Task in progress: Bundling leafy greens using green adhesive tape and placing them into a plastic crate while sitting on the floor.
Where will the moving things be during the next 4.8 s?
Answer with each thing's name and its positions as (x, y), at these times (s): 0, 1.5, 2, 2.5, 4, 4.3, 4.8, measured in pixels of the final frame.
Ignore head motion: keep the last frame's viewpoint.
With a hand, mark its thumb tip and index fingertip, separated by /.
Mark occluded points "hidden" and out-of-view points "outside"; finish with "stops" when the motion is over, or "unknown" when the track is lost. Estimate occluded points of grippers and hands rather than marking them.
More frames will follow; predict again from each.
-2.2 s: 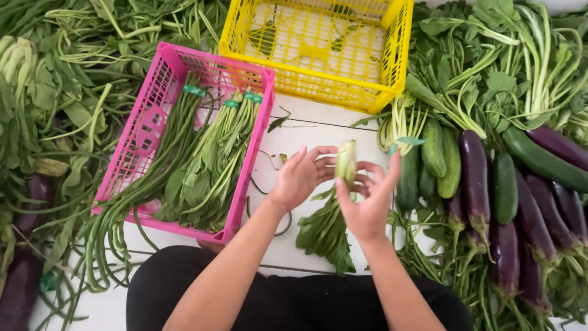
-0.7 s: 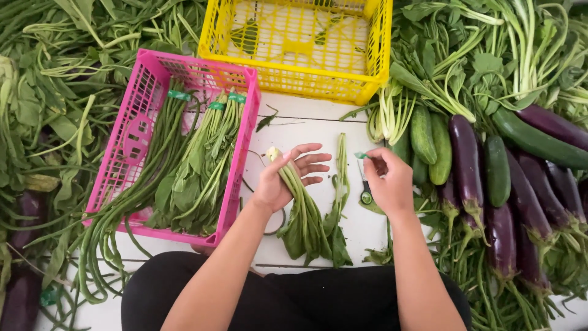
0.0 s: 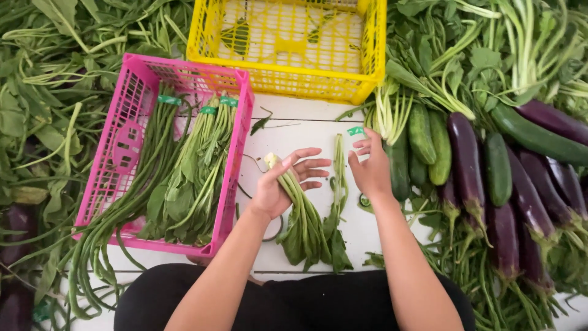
strip of green tape: (356, 131) (323, 126) (314, 141) (310, 136) (318, 154) (314, 158) (309, 152)
left hand: (286, 158)/(318, 148) (275, 144)/(301, 135) (263, 140)/(299, 142) (273, 140)/(306, 149) (275, 143)/(306, 145) (292, 150)/(315, 139) (273, 150)/(315, 140)
right hand: (351, 154)/(365, 131) (314, 166)/(331, 126) (306, 169)/(326, 137) (305, 170)/(323, 139) (329, 156)/(330, 149) (329, 159)/(329, 151) (321, 160)/(322, 149)

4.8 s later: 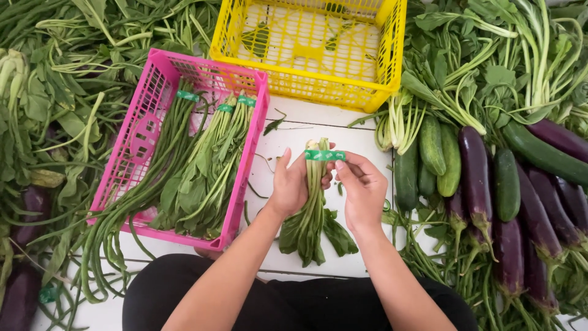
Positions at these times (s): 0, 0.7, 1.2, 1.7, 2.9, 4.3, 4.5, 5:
strip of green tape: (325, 155) (322, 157) (323, 156) (323, 160) (318, 166) (318, 181) (323, 188) (327, 177)
left hand: (289, 151)/(330, 145) (284, 143)/(333, 144) (302, 147)/(331, 146) (302, 148)/(333, 152) (298, 151)/(332, 142) (316, 147)/(341, 178) (326, 156)/(345, 186) (321, 156)/(343, 171)
right hand: (337, 164)/(338, 153) (333, 166)/(334, 157) (339, 161)/(341, 155) (342, 158)/(343, 154) (327, 159)/(328, 157) (327, 180)/(336, 171) (332, 187)/(332, 159) (341, 165)/(337, 152)

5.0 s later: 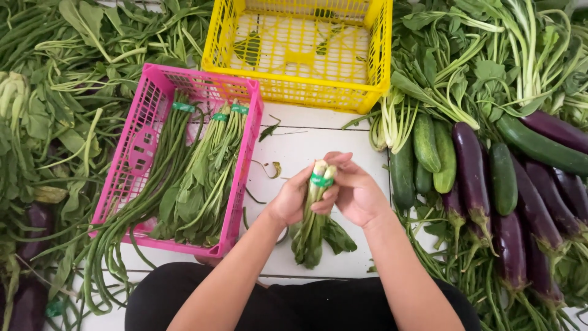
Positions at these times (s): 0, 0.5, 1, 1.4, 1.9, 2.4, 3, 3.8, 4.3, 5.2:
bundle of leafy greens: (313, 213) (298, 196) (317, 201) (342, 173) (286, 171) (198, 156) (208, 159) (201, 168) (206, 181) (206, 181)
strip of green tape: (321, 181) (280, 144) (307, 119) (371, 94) (313, 98) (209, 99) (216, 103) (214, 110) (221, 120) (221, 120)
left hand: (313, 160)/(336, 174) (266, 136)/(293, 140) (277, 134)/(318, 137) (333, 179)/(339, 175) (291, 190)/(283, 155) (201, 173)/(180, 154) (203, 197)/(202, 164) (235, 192)/(223, 145) (284, 197)/(284, 165) (283, 214)/(282, 179)
right hand: (333, 168)/(329, 156) (303, 183)/(301, 183) (316, 177)/(316, 167) (350, 152)/(351, 141) (298, 149)/(300, 149) (192, 138)/(214, 141) (211, 140)/(227, 128) (233, 163)/(224, 144) (316, 209)/(310, 196) (287, 258)/(287, 235)

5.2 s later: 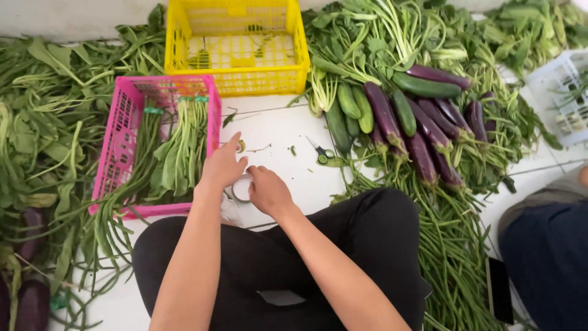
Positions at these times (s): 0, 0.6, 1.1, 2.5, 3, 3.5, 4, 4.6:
left hand: (244, 160)/(238, 136) (249, 158)/(252, 136) (262, 156)/(260, 135) (259, 156)/(259, 138) (257, 159)/(258, 141) (257, 160)/(258, 143) (260, 156)/(260, 139) (259, 156)/(259, 139)
right hand: (253, 183)/(250, 170) (255, 161)/(251, 151) (271, 164)/(267, 156) (279, 168)/(274, 158) (277, 172)/(273, 163) (275, 168)/(271, 160) (274, 160)/(270, 152) (278, 152)/(273, 143)

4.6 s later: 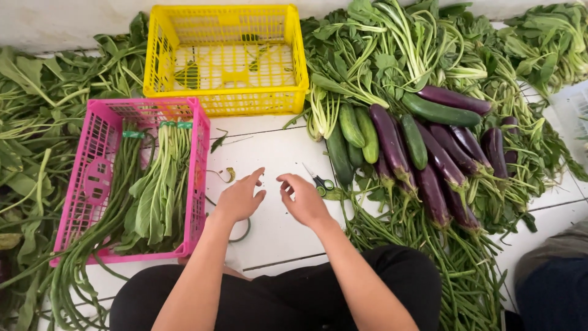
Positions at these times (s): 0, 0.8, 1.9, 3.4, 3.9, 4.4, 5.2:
short leafy green with pale stem: (352, 92) (346, 85) (347, 67) (267, 211) (269, 203) (273, 198) (281, 160)
left hand: (261, 193)/(262, 171) (274, 186)/(278, 175) (270, 187)/(274, 174) (249, 165)/(286, 152) (249, 162)/(284, 152) (251, 163)/(282, 155) (261, 155)/(288, 151)
right hand: (283, 192)/(277, 179) (365, 100)/(372, 89) (364, 74)/(370, 59) (253, 197)/(256, 169) (262, 188)/(263, 174) (286, 165)/(285, 157) (350, 69)/(361, 73)

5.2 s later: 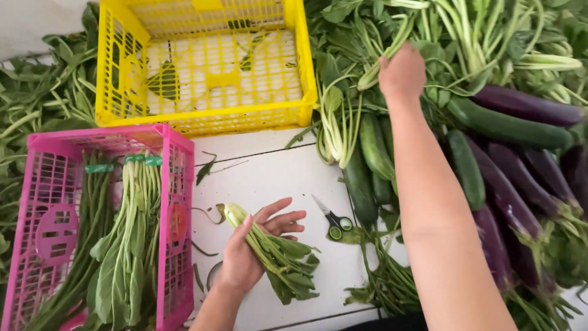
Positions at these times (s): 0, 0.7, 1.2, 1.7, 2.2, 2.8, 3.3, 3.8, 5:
short leafy green with pale stem: (271, 253) (274, 252) (274, 250) (272, 249) (272, 248) (271, 247) (270, 240) (271, 239) (269, 246)
slender leafy green stalk: (388, 55) (365, 58) (365, 60) (398, 55) (372, 54) (372, 54) (372, 54) (372, 54) hidden
long leafy green with pale stems: hidden hidden hidden (444, 30) (457, 35) (338, 63) (350, 84) stops
right hand: (379, 62)/(394, 67) (380, 75)/(372, 67) (397, 80)/(393, 63) (492, 11)/outside (523, 12)/(526, 3) (378, 76)/(370, 70) (409, 53)/(404, 35) (386, 49)/(381, 51) (385, 101)/(374, 82)

